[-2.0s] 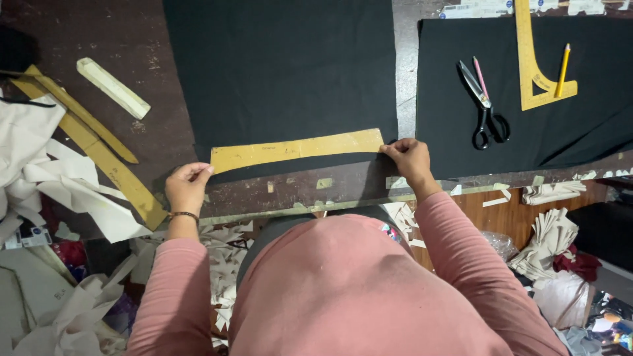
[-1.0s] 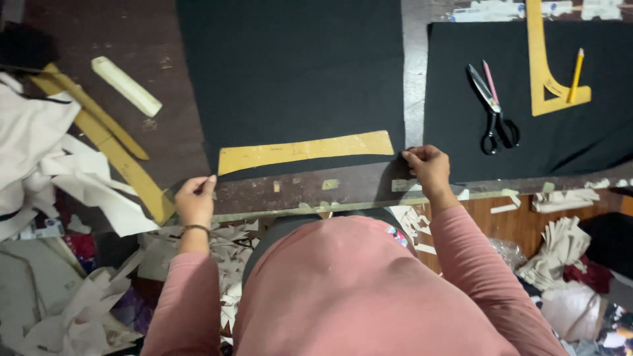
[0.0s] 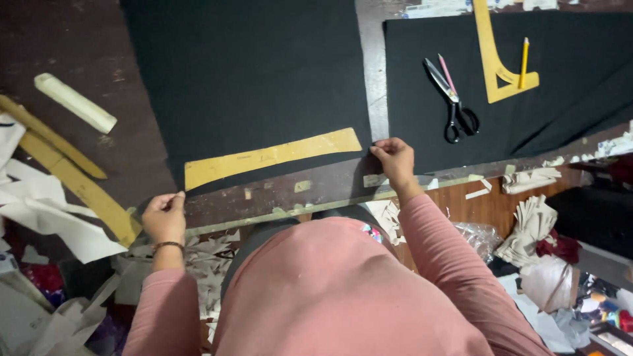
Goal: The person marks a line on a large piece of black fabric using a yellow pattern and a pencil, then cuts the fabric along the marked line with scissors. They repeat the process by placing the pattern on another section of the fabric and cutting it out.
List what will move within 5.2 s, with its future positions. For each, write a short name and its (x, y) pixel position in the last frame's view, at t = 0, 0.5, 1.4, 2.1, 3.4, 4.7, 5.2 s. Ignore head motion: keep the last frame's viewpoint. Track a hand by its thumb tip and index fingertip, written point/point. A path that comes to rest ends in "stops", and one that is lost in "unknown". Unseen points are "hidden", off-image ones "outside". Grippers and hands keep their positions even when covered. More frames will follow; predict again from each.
black-handled scissors: (454, 101) (454, 101) (454, 101) (458, 99) (421, 108) (401, 108) (383, 109)
large black fabric sheet: (249, 74) (260, 57) stops
left hand: (182, 195)/(176, 196) (181, 191)/(174, 197) (190, 189)/(178, 196) (271, 198)/(271, 180) (334, 183)/(322, 165) stops
right hand: (371, 149)/(377, 144) (364, 147)/(377, 146) (364, 149)/(377, 147) (456, 135)/(471, 124) (439, 126)/(441, 116) (413, 128)/(421, 114) (395, 131)/(404, 115)

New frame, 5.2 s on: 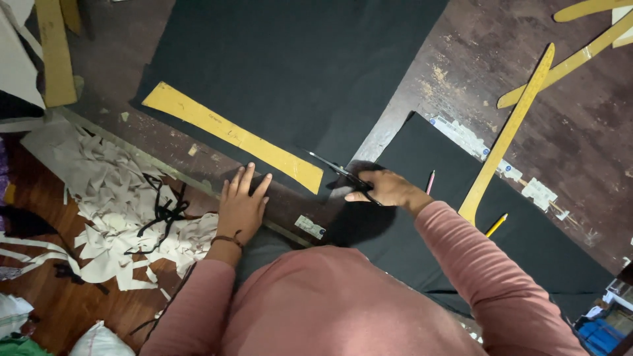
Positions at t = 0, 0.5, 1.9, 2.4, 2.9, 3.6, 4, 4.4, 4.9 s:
black-handled scissors: (346, 175) (337, 170) (287, 143) (258, 130) (240, 118) (209, 102) (171, 85) (145, 75) (189, 145)
left hand: (265, 197)/(269, 176) (265, 198)/(270, 176) (262, 199)/(269, 176) (260, 197)/(266, 174) (257, 196)/(263, 173) (256, 199)/(256, 171) (256, 197)/(255, 171) (245, 192)/(255, 174) (124, 116)/(139, 109)
right hand: (345, 200)/(364, 194) (334, 195)/(356, 189) (292, 172)/(315, 166) (264, 159)/(293, 156) (250, 149)/(277, 145) (234, 131)/(243, 125) (196, 120)/(227, 120) (168, 111)/(210, 112) (190, 179)/(204, 191)

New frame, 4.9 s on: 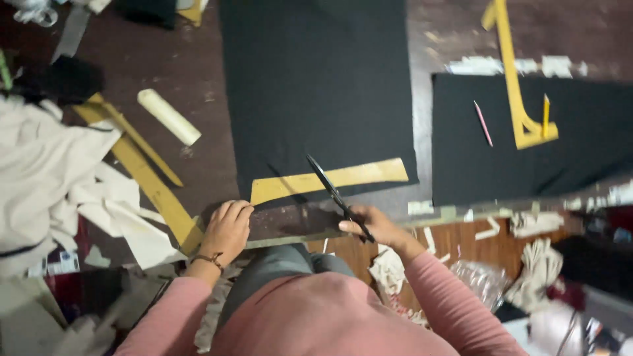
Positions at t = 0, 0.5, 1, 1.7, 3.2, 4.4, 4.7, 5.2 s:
black-handled scissors: (336, 196) (296, 301) (223, 288) (219, 278) (245, 253) (284, 238) (280, 238) (301, 236)
left hand: (246, 222)/(253, 209) (254, 241)/(261, 236) (252, 225)/(263, 226) (269, 228)/(290, 217) (266, 227)/(289, 213) (268, 228)/(291, 215) (292, 218)/(311, 207) (325, 207)/(345, 195)
right hand: (336, 226)/(348, 229) (282, 314)/(281, 325) (212, 302)/(194, 301) (206, 291)/(186, 284) (234, 262)/(210, 255) (275, 249)/(247, 240) (270, 244)/(246, 241) (287, 247)/(262, 243)

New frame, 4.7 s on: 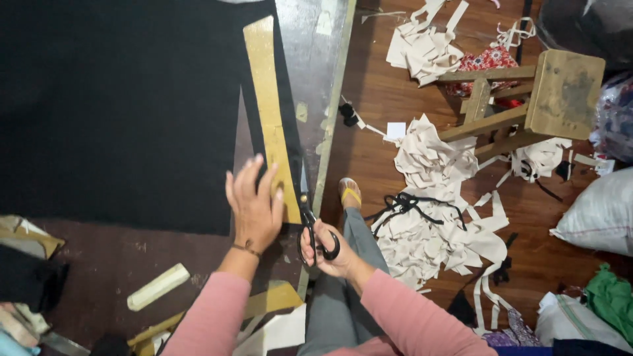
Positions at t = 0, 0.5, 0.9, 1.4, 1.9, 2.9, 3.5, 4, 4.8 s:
yellow curved pattern template: (271, 121) (271, 121) (271, 121) (271, 121) (271, 121) (271, 121) (271, 121) (271, 121) (268, 50)
black-handled scissors: (306, 208) (303, 187) (299, 167) (293, 140) (291, 111) (279, 43) outside outside outside
black fabric strip: (290, 122) (290, 122) (290, 122) (290, 122) (290, 122) (290, 122) (290, 122) (297, 134) (272, 193)
left hand: (285, 188)/(278, 163) (287, 143)/(278, 112) (284, 141)/(276, 110) (285, 139)/(276, 110) (284, 136)/(277, 107) (283, 134)/(276, 105) (291, 143)/(279, 113) (288, 218)/(261, 224) (267, 282)/(267, 293)
right hand: (315, 215)/(304, 240) (318, 203)/(306, 228) (316, 186)/(301, 209) (312, 155)/(293, 180) (313, 128)/(289, 155) (302, 58)/(281, 93) (322, 37)/(331, 30) (288, 47)/(281, 48) (283, 34)/(270, 31)

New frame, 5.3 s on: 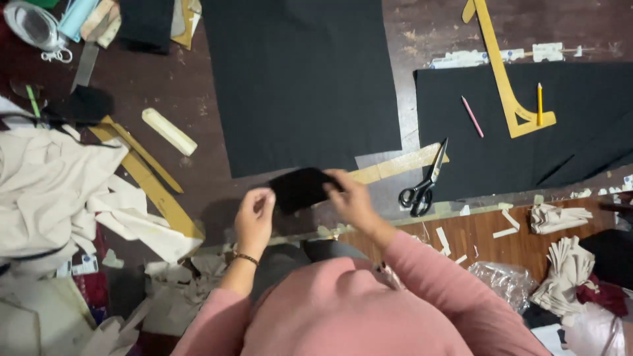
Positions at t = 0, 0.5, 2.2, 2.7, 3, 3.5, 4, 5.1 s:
large black fabric sheet: (302, 74) (302, 74) (302, 74) (302, 74) (302, 74) (302, 74) (288, 106) (288, 93)
black fabric strip: (301, 188) (315, 176) outside outside outside outside outside hidden
left hand: (276, 194)/(270, 191) (302, 188)/(294, 185) unknown
right hand: (325, 186)/(322, 170) (307, 200)/(313, 180) outside outside (316, 48)/(318, 48) (391, 167)/(387, 160) (376, 169)/(390, 167) (383, 155)/(386, 155)

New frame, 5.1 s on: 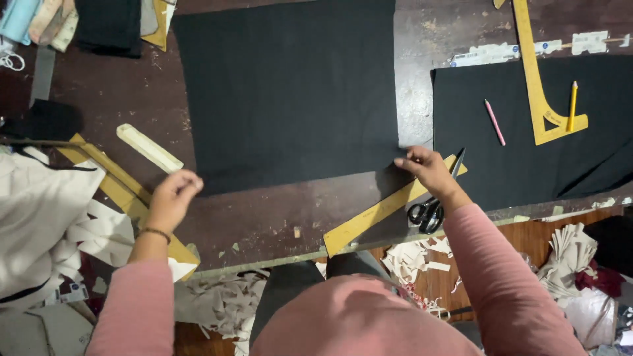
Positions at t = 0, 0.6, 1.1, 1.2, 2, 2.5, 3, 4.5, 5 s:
yellow curved pattern template: (391, 205) (391, 205) (391, 205) (391, 205) (392, 200) (341, 194) (301, 156) (310, 162) (308, 163)
left hand: (200, 183)/(199, 181) (206, 178)/(199, 179) (207, 177)/(199, 179) (207, 177)/(199, 179) (336, 245)/(331, 225) (288, 219)/(281, 211) (227, 169)/(215, 160) (226, 186)/(218, 186) (224, 186)/(216, 185)
right hand: (397, 163)/(400, 162) (393, 151)/(399, 150) (394, 151)/(399, 152) (395, 151)/(400, 152) (404, 196)/(406, 183) (390, 191)/(390, 174) (371, 155)/(367, 141) (392, 159)/(398, 160) (393, 159)/(396, 159)

